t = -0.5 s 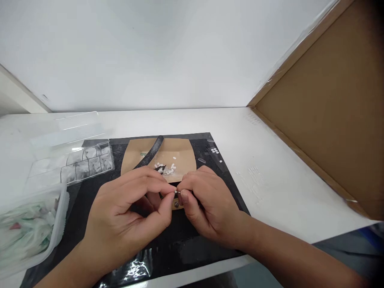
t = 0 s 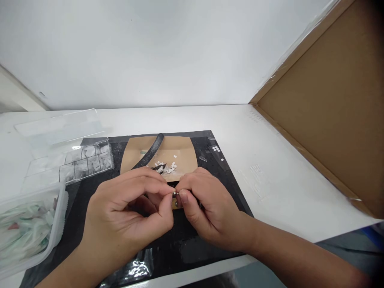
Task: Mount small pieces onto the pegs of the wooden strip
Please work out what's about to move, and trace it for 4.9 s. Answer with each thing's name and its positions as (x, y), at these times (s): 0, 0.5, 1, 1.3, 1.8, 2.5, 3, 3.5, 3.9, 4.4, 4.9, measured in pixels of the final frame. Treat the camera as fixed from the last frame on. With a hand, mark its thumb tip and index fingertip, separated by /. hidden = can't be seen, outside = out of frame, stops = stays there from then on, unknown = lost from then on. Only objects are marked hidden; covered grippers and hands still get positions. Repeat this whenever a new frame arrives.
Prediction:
small metal peg stand with nail tip: (175, 194) (178, 193) (181, 211) (184, 208) (211, 146) (220, 150) (212, 154) (232, 138) (237, 138) (240, 137) (240, 137)
left hand: (168, 196)/(174, 199) (173, 198)/(180, 200) (174, 208)/(179, 209) (171, 201)/(177, 204) (160, 184)/(176, 172) (160, 189)/(174, 163) (160, 192)/(175, 168) (161, 193)/(177, 170) stops
right hand: (180, 193)/(179, 206) (183, 190)/(183, 208) (184, 199)/(180, 212) (183, 194)/(177, 204) (207, 148)/(199, 145) (220, 150)/(208, 149) (213, 155)/(203, 154) (230, 138)/(224, 140) (233, 138)/(231, 139) (240, 137)/(237, 133) (222, 160)/(223, 159)

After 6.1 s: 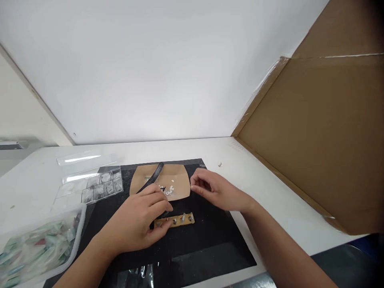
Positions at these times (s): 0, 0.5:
small clear plastic nail tip: (191, 186) (183, 187)
left hand: (169, 218)/(172, 213) (167, 221)/(167, 223)
right hand: (192, 186)/(195, 189) (181, 187)/(186, 191)

